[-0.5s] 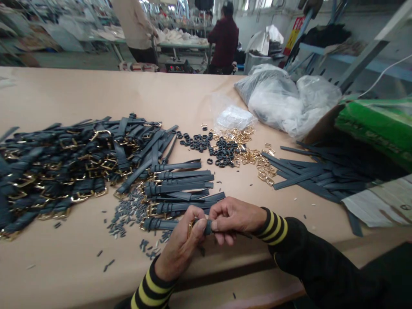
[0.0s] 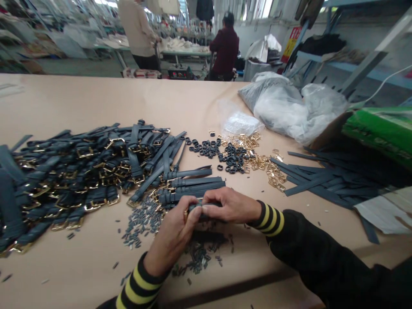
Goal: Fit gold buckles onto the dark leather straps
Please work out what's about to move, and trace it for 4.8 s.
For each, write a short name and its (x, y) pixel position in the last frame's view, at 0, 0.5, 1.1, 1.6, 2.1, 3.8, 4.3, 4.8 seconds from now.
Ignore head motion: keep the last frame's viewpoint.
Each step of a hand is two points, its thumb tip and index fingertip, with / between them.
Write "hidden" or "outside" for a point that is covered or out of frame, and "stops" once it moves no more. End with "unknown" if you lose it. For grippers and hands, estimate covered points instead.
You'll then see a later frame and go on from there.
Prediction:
bunch of buckled dark straps: (192, 189) (194, 201) (193, 223) (195, 212) (187, 202) hidden hidden hidden
left hand: (197, 208)/(198, 205) (204, 176)/(190, 178) (204, 236)/(198, 209) (205, 224)/(197, 196) (194, 203)/(197, 193) outside unknown
right hand: (202, 212)/(207, 215) (197, 243)/(194, 255) (204, 210)/(197, 210) (198, 196)/(195, 194) (212, 187)/(211, 184) unknown

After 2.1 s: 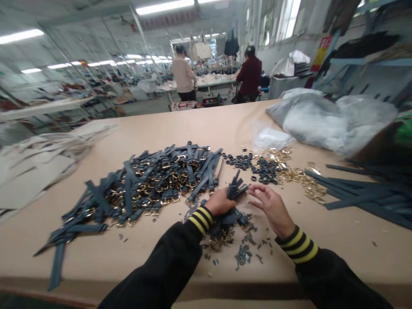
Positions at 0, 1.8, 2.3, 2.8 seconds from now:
dark leather strap with gold buckle: (55, 240) hidden hidden (110, 177)
dark leather strap with gold buckle: (57, 264) (57, 264) (57, 264) (68, 253)
left hand: (234, 205)/(236, 197) (105, 199)/(95, 200) unknown

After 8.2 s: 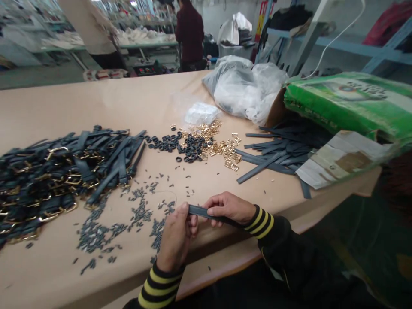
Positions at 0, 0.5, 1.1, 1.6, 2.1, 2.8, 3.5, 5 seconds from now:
dark leather strap: (216, 215) (204, 204) (230, 237) (229, 230) (221, 214) (223, 215) (226, 198) (239, 188)
left hand: (189, 205)/(193, 220) (173, 215)/(175, 223) (200, 205)/(200, 214) (205, 210)/(204, 208) (193, 204)/(190, 204) (198, 199)/(198, 207) (187, 179)/(187, 182) (217, 176)/(215, 186)
right hand: (206, 213)/(203, 214) (227, 199)/(228, 199) (210, 217)/(214, 217) (207, 215)/(209, 213) (209, 215)/(204, 217) (202, 203)/(205, 207) (206, 190)/(205, 197) (226, 188)/(227, 194)

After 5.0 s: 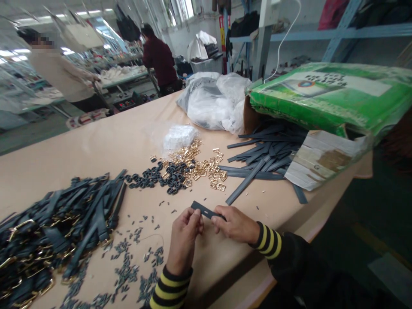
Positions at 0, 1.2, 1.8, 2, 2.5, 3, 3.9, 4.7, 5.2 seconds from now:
dark leather strap: (222, 221) (231, 246) (225, 238) (228, 251) (220, 259) (217, 255) (217, 253) (219, 249) (216, 269)
gold buckle: hidden (211, 245) (197, 244) (196, 239) (202, 258) (206, 263) (208, 254) (208, 255) (204, 271)
left hand: (200, 208)/(201, 219) (206, 244)/(213, 240) (199, 246)/(201, 239) (196, 249)/(197, 239) (200, 255)/(202, 250) (207, 254)/(206, 252) (205, 253)/(206, 249) (203, 263)/(206, 245) (208, 277)/(205, 277)
right hand: (213, 218)/(215, 225) (209, 239)/(208, 237) (210, 231)/(208, 226) (211, 243)/(208, 243) (214, 262)/(209, 258) (207, 257)/(204, 256) (211, 256)/(212, 244) (207, 255)/(218, 252) (207, 281)/(216, 271)

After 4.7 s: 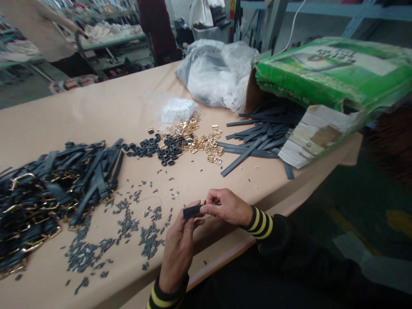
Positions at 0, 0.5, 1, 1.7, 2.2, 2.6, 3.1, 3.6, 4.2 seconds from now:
dark leather strap: (211, 208) (208, 220) (207, 211) (193, 199) (190, 193) (192, 194) (201, 195) (200, 189) (207, 192)
gold buckle: (202, 211) (197, 221) hidden hidden hidden hidden hidden hidden hidden
small dark keeper loop: hidden hidden hidden hidden hidden (199, 185) (195, 203) (192, 202) (194, 210)
left hand: (196, 217)/(200, 204) (200, 224)/(198, 226) unknown
right hand: (200, 211)/(210, 210) (200, 227)/(207, 223) (193, 222)/(200, 218) (166, 165)/(166, 165) (178, 166)/(174, 164) (197, 191)/(187, 195) (197, 201)/(193, 202) (193, 207)/(192, 206) (194, 214)/(195, 209)

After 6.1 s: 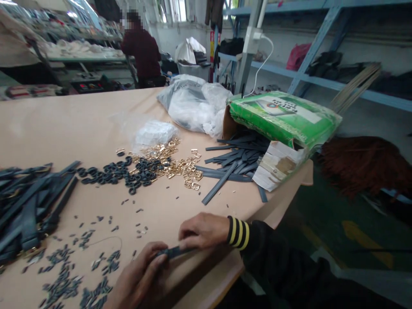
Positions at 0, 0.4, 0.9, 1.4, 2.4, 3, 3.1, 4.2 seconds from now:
dark leather strap: (178, 251) (30, 271) stops
dark leather strap: (220, 183) (226, 197) (156, 275) (164, 275) (165, 260) (170, 263) (179, 261) (189, 243)
gold buckle: (154, 256) (95, 278) outside stops
small dark keeper loop: (169, 253) outside stops
right hand: (183, 243)/(183, 239) (220, 184)/(219, 185) (178, 269)/(173, 259) (161, 273)/(165, 270) (165, 257)/(165, 258) (161, 256)/(166, 255) (161, 250)/(168, 250) (169, 234)/(173, 241)

